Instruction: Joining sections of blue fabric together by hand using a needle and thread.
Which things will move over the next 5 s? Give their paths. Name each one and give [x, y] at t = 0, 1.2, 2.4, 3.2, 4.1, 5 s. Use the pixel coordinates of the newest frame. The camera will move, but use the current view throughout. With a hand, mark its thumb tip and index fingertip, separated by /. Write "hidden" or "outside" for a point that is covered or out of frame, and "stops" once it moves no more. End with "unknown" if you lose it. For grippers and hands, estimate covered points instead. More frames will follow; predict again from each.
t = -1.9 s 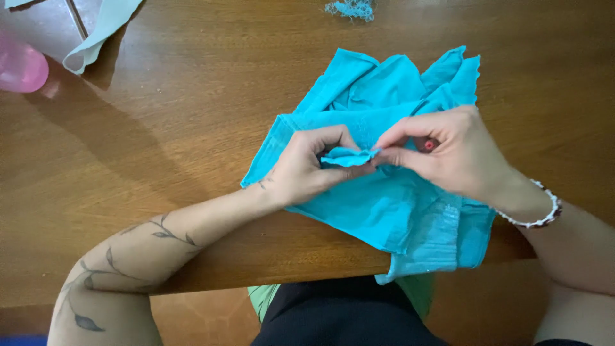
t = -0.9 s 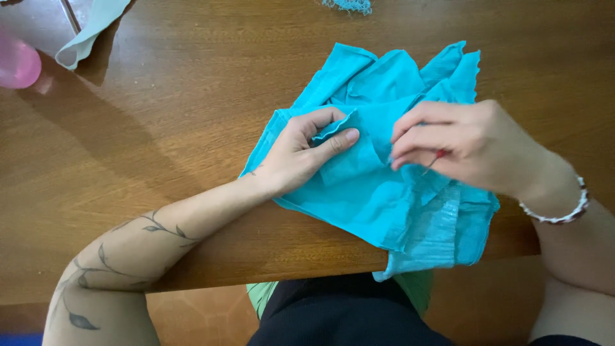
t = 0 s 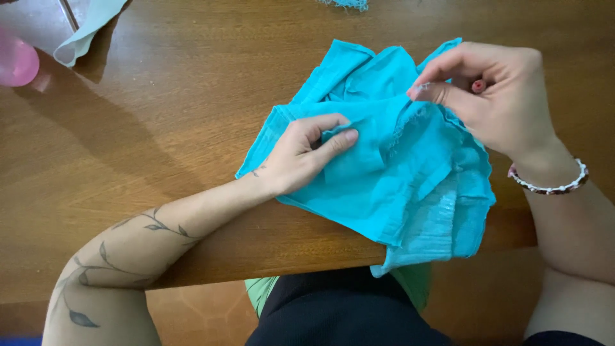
blue fabric panel with curved edge: [360, 178] [359, 179] [310, 115] [302, 97] [333, 141] [299, 154]
red-handled seam ripper: [478, 86] hidden hidden hidden hidden [370, 108]
left hand: [354, 135]/[347, 149] [361, 168]/[359, 158] outside [210, 31]/[197, 3] [250, 249]/[272, 229] [268, 112]/[274, 94]
right hand: [408, 91]/[416, 94] outside [434, 110]/[422, 108] [438, 59]/[428, 51] [455, 100]/[443, 108] [336, 119]/[337, 107]

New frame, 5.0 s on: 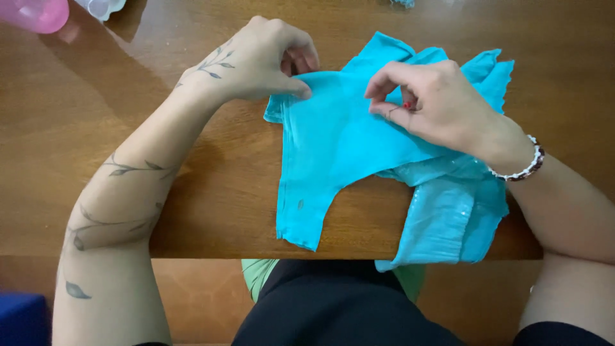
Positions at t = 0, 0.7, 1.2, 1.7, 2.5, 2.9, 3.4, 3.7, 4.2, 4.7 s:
blue fabric panel with curved edge: [336, 139] [359, 156] [211, 231] outside outside stops
small blue fabric piece: [377, 53] [377, 53] [377, 53] [377, 53] [377, 53] [377, 53] [377, 53] [358, 83] [330, 128] [305, 169]
large blue fabric panel: [454, 210] [454, 210] [454, 210] [454, 210] [454, 210] [440, 166] [430, 166] [450, 159] [460, 108] [440, 141]
red-handled seam ripper: [406, 105] outside outside [447, 9] [460, 100] [465, 130] [471, 167] [527, 148] hidden hidden
left hand: [303, 95]/[311, 77] [291, 161]/[294, 150] [216, 179]/[215, 140] unknown
right hand: [370, 111]/[373, 99] outside outside [456, 12]/[459, 16] [431, 104]/[429, 97] [473, 124]/[479, 95] [434, 177]/[448, 160] [466, 169]/[487, 142] [565, 132]/[550, 110] [612, 101]/[558, 110]

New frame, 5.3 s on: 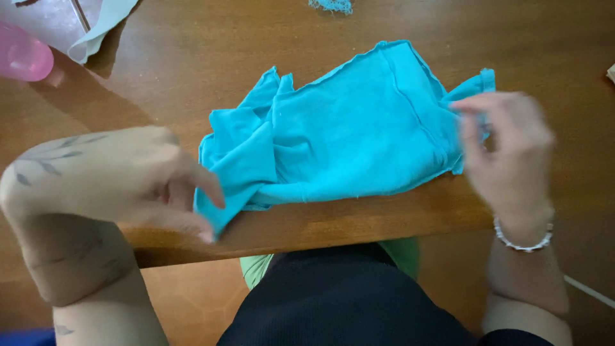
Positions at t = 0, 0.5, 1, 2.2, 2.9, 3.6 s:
small blue fabric piece: [235, 163] [207, 170] [209, 145] [343, 131] [276, 34] outside
large blue fabric panel: [360, 130] [384, 127] [410, 124] [431, 88] stops
left hand: [213, 234]/[213, 213] [200, 143]/[175, 131] [177, 128]/[141, 136] [315, 164]/[321, 52] [186, 29]/outside outside
right hand: [471, 109]/[460, 109] [466, 104]/[486, 91] [477, 91]/[506, 53] [396, 166]/[346, 127] outside outside

